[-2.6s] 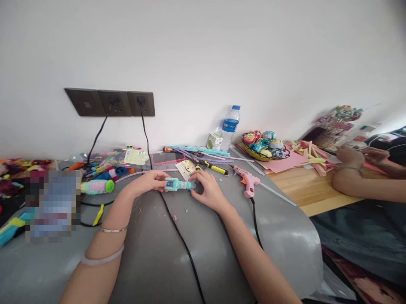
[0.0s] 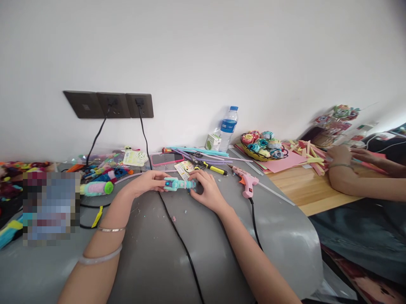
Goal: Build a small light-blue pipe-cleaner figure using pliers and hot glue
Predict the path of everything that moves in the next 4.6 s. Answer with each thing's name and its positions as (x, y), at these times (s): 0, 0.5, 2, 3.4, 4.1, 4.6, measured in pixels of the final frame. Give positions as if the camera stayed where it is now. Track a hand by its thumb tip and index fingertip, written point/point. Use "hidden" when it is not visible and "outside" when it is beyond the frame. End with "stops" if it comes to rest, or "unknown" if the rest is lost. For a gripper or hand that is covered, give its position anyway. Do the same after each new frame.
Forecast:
light-blue pipe-cleaner figure: (180, 184) (181, 181) (189, 180) stops
left hand: (172, 184)/(173, 181) (171, 181)/(173, 177) (179, 182)/(183, 181) (176, 181)/(180, 179) stops
right hand: (194, 190)/(189, 183) (193, 191)/(191, 174) (197, 183)/(197, 174) stops

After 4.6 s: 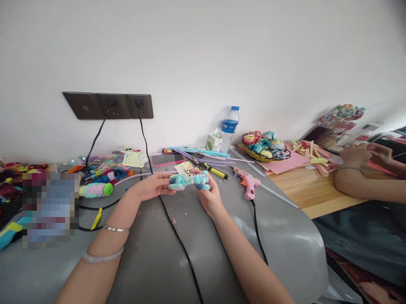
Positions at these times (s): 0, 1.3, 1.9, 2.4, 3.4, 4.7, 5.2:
light-blue pipe-cleaner figure: (188, 181) (188, 180) (189, 181) (187, 176) (183, 181) (188, 192) (189, 193)
left hand: (175, 181)/(180, 178) (176, 182)/(180, 179) (176, 182)/(180, 179) (175, 180)/(179, 175) (178, 189)/(175, 185) (183, 189)/(180, 188) (201, 193)/(202, 193)
right hand: (197, 184)/(195, 176) (196, 185)/(193, 174) (197, 185)/(194, 175) (194, 185)/(194, 175) (248, 186)/(256, 191) (226, 192)/(224, 188) (206, 192)/(201, 193)

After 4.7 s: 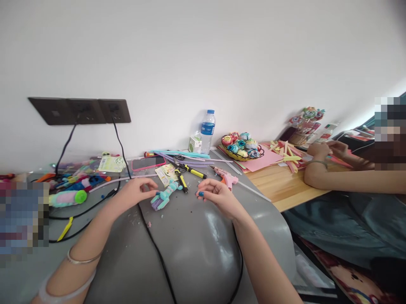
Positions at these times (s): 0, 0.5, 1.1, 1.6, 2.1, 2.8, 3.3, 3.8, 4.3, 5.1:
pink hot glue gun: (227, 178) (227, 178) (227, 178) (231, 180) (213, 181) (200, 186) (200, 186) (200, 187) (210, 182) (228, 183)
left hand: (160, 192)/(158, 191) (175, 194)/(177, 194) (155, 177)/(157, 178) (89, 156)/(87, 160) (150, 170)/(147, 170) (159, 177)/(157, 177) (162, 181)/(160, 182) (164, 188)/(163, 189) (163, 188)/(163, 189) (166, 185)/(162, 180)
right hand: (198, 191)/(198, 188) (178, 193)/(176, 194) (230, 182)/(231, 185) (228, 186)/(234, 196) (208, 188)/(202, 189) (197, 193)/(197, 205) (197, 194)/(197, 204) (197, 195)/(196, 206) (209, 188)/(200, 194) (231, 183)/(234, 195)

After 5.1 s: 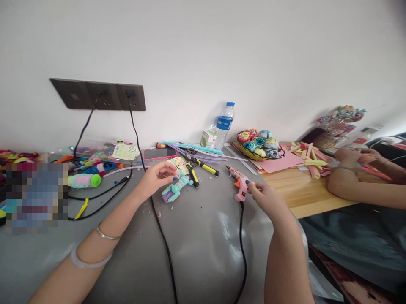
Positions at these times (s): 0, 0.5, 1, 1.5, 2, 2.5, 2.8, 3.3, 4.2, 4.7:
left hand: (178, 177)/(174, 172) (183, 182)/(176, 176) (183, 195)/(178, 186) (161, 160)/(158, 159) (156, 159)/(155, 158) (169, 171)/(170, 171) (182, 185)/(185, 183) (181, 178)/(179, 181) (155, 171)/(155, 172) (156, 170)/(157, 172)
right hand: (246, 182)/(247, 194) (207, 185)/(202, 183) (185, 194)/(183, 196) (205, 182)/(205, 184) (201, 177)/(200, 176) (190, 175)/(189, 177) (188, 179)/(187, 182) (193, 177)/(191, 181) (188, 176)/(187, 178) (188, 177)/(185, 179)

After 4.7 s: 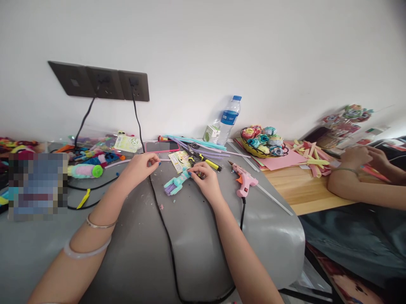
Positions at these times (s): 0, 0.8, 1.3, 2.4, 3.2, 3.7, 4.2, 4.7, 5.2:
light-blue pipe-cleaner figure: (178, 182) (179, 181) (179, 182) (182, 181) (175, 146) (187, 147) (171, 152) (168, 154) (168, 154)
left hand: (158, 163)/(159, 165) (172, 184)/(171, 185) (172, 184)/(170, 185) (171, 188)/(169, 188) (176, 164)/(172, 159) (176, 165)/(176, 160) (172, 157)/(169, 151) (171, 156)/(167, 153) (170, 157)/(167, 154)
right hand: (191, 171)/(188, 173) (190, 172)/(190, 172) (190, 171)/(193, 173) (206, 161)/(204, 168) (178, 167)/(177, 156) (181, 162)/(179, 160) (174, 168)/(175, 164) stops

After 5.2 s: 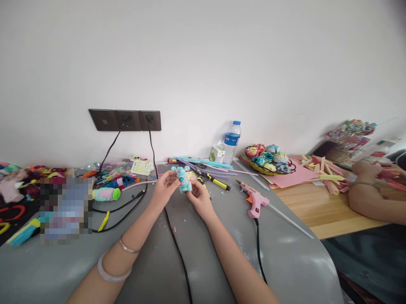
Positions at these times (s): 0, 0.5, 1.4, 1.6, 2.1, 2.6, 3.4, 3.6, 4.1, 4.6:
light-blue pipe-cleaner figure: (183, 179) (184, 179) (184, 179) (184, 180) (184, 179) (184, 180) (195, 176) (195, 176) (191, 177) (186, 179)
left hand: (182, 179)/(179, 176) (183, 179)/(179, 175) (184, 180)/(180, 175) (183, 179)/(180, 176) (184, 181)/(181, 175) (184, 180)/(180, 176) (176, 173)/(177, 177) (142, 160)/(143, 166) (130, 194)/(132, 194) (136, 188)/(133, 189)

